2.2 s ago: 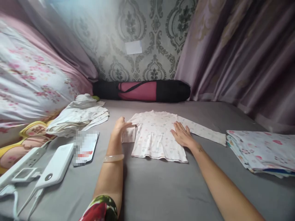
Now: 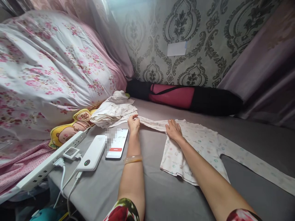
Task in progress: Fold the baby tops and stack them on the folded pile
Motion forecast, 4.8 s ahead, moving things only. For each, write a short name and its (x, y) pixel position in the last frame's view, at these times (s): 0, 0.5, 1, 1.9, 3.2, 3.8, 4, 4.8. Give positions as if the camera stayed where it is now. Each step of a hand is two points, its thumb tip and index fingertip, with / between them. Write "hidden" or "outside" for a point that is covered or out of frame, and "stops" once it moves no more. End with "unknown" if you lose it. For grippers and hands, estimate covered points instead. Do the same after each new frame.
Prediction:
white patterned long-sleeved baby top: (195, 147) (196, 148) (195, 147) (192, 146) (189, 149) (189, 149) (189, 149) (194, 152)
left hand: (139, 119)/(138, 115) (135, 123)/(140, 118) (139, 122)/(140, 119) (135, 121)/(135, 115) (155, 122)/(158, 117) (158, 132)/(158, 128) (162, 143)/(158, 145) (164, 161)/(160, 155)
right hand: (167, 125)/(168, 121) (165, 125)/(169, 121) (163, 125)/(168, 120) (149, 125)/(154, 120) (176, 137)/(178, 130) (216, 194)/(208, 169) (224, 207)/(213, 181) (245, 205)/(230, 200)

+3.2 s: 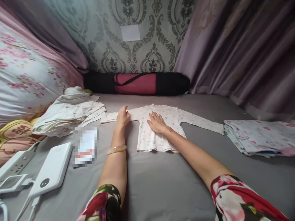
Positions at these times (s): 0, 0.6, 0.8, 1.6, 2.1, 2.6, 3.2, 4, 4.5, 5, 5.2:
left hand: (126, 112)/(128, 107) (131, 120)/(130, 117) (136, 129)/(133, 132) (140, 142)/(136, 140) (138, 146)/(136, 147) (155, 128)/(156, 123) (151, 132)/(150, 122) (140, 135)/(141, 124) (175, 123)/(178, 119) (189, 132)/(182, 123) (199, 141)/(186, 128)
right hand: (148, 120)/(150, 114) (180, 149)/(174, 135) (185, 155)/(178, 142) (196, 148)/(188, 150) (196, 146)/(194, 152) (162, 123)/(162, 117) (166, 147)/(160, 133) (187, 156)/(179, 153) (189, 122)/(184, 121) (189, 119)/(185, 120) (189, 119)/(185, 120)

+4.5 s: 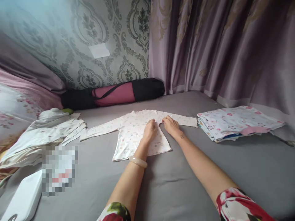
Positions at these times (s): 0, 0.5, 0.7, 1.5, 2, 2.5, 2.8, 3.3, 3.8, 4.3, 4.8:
left hand: (153, 126)/(156, 121) (166, 132)/(160, 124) (175, 138)/(164, 128) (174, 144)/(170, 140) (167, 145)/(166, 148) (171, 152)/(172, 155) (171, 160)/(175, 158) (156, 129)/(156, 132) (154, 129)/(153, 132) (152, 124)/(151, 127) (147, 119)/(147, 121)
right hand: (165, 122)/(162, 121) (166, 119)/(164, 120) (166, 119)/(164, 120) (166, 121)/(164, 120) (167, 119)/(165, 117) (162, 119)/(159, 115) (148, 131)/(148, 123) (158, 118)/(156, 115) (189, 119)/(188, 117) (185, 115)/(186, 115) (174, 100)/(177, 98)

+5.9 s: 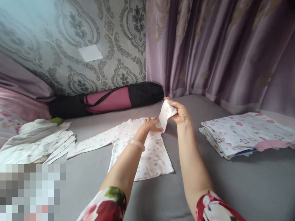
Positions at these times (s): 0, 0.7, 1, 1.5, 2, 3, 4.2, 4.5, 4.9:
left hand: (164, 131)/(161, 122) (133, 125)/(133, 126) (123, 123)/(129, 126) (130, 131)/(125, 123) (126, 130)/(123, 122) (128, 132)/(130, 129) (122, 133)/(124, 127) (122, 130)/(125, 129) (129, 132)/(128, 132)
right hand: (168, 103)/(169, 98) (142, 113)/(145, 107) (134, 123)/(135, 116) (143, 118)/(140, 116) (143, 127)/(150, 120) (145, 127)/(152, 120) unknown

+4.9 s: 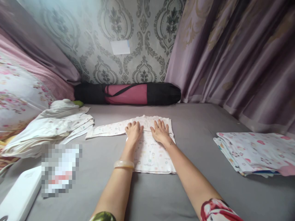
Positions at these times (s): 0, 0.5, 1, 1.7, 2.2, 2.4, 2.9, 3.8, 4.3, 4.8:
white patterned long-sleeved baby top: (153, 144) (153, 144) (153, 144) (149, 144) (149, 143) (149, 143) (146, 145) (149, 143) stops
left hand: (142, 127)/(141, 127) (129, 129)/(127, 127) (104, 131)/(97, 132) (100, 132)/(90, 134) (99, 129)/(93, 128) (96, 122)/(95, 124) (108, 111)/(111, 110) (133, 131)/(130, 121) (132, 132)/(133, 122) (131, 132)/(131, 124)
right hand: (152, 127)/(155, 121) (152, 127)/(155, 121) (136, 129)/(139, 122) (138, 123)/(142, 117) (133, 126)/(135, 120) (129, 128)/(131, 122) (128, 130)/(130, 122) (152, 119)/(149, 119) (160, 124)/(159, 121) (165, 126)/(164, 120)

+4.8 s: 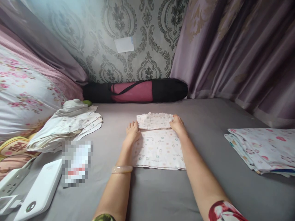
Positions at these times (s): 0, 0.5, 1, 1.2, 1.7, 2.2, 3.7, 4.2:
left hand: (137, 130)/(138, 122) (133, 127)/(134, 126) (156, 130)/(152, 123) (154, 130)/(148, 131) (155, 130)/(146, 130) (155, 130)/(146, 129) (134, 133)/(136, 130) (133, 138)/(132, 129)
right hand: (172, 123)/(171, 117) (155, 108)/(153, 105) (156, 105)/(152, 102) (163, 110)/(161, 110) (171, 121)/(167, 120) (169, 124)/(169, 120) (158, 124)/(161, 119) (138, 124)/(140, 118)

